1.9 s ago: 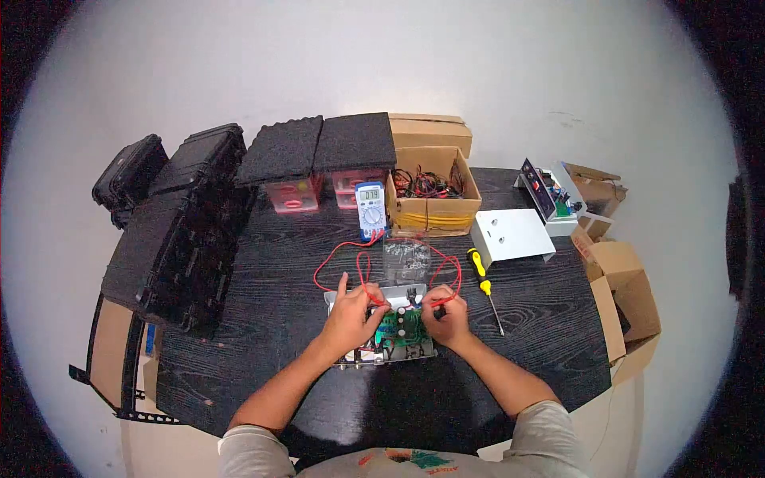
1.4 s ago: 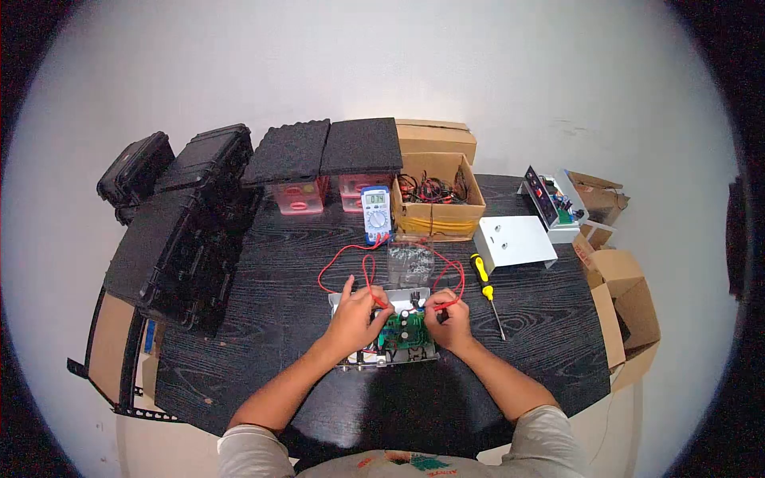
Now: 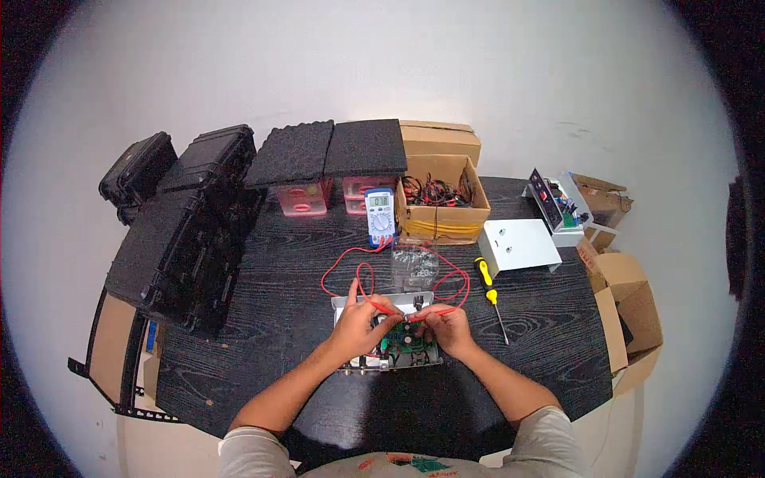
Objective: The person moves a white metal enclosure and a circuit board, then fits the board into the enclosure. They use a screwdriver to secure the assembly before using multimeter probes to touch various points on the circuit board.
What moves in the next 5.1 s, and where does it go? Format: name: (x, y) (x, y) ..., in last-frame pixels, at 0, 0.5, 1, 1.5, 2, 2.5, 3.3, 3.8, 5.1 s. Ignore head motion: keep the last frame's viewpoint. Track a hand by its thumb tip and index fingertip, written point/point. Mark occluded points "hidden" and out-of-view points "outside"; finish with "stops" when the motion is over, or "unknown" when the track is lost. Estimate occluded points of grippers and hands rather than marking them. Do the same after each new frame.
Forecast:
red multimeter probe: (385, 308) (385, 308) (387, 310) (387, 310) (358, 236) (374, 217) (375, 219) (378, 220) (381, 317)
left hand: (398, 319)/(393, 312) (394, 320)/(390, 314) (396, 322)/(392, 311) (395, 320)/(393, 310) (355, 239)/(357, 227) (381, 228)/(381, 215) (387, 227)/(370, 220) (387, 227)/(373, 223) (388, 316)/(385, 317)
right hand: (425, 313)/(413, 318) (426, 314)/(415, 320) (425, 318)/(412, 323) (425, 315)/(414, 323) (438, 295)/(427, 306) (440, 292)/(425, 306) (439, 293)/(424, 305) (439, 293)/(424, 305) (428, 304)/(422, 303)

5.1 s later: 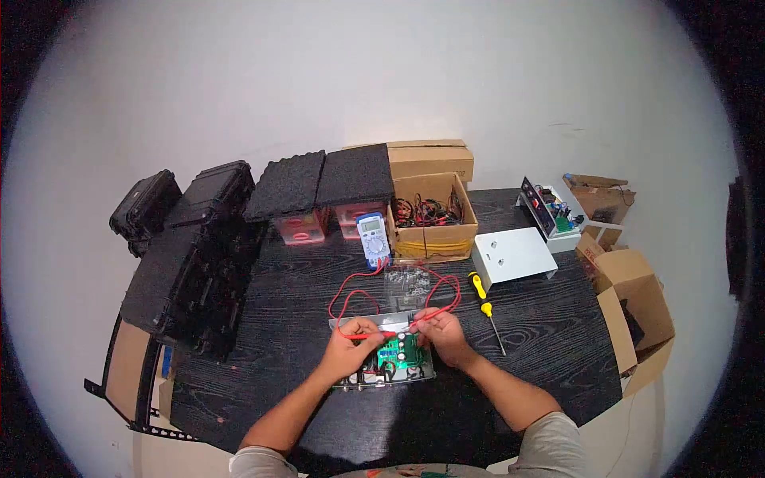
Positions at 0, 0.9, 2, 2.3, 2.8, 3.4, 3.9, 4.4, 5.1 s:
red multimeter probe: (373, 336) (374, 345) (376, 337) (336, 293) (351, 252) (357, 251) (340, 245) (380, 317) (376, 322)
red multimeter probe: (426, 318) (422, 335) (420, 331) (432, 318) (431, 318) (429, 318) (429, 321) (446, 317) (437, 321)
left hand: (379, 335)/(377, 335) (382, 350)/(381, 345) (376, 336)/(385, 339) (344, 287)/(349, 298) (356, 250)/(365, 257) (371, 258)/(362, 250) (347, 243)/(347, 249) (381, 315)/(384, 315) (380, 323)/(382, 323)
right hand: (420, 321)/(415, 320) (407, 345)/(406, 341) (411, 338)/(410, 340) (424, 318)/(420, 322) (429, 314)/(421, 323) (430, 312)/(419, 323) (433, 312)/(422, 323) (429, 319)/(430, 322) (424, 323)/(427, 324)

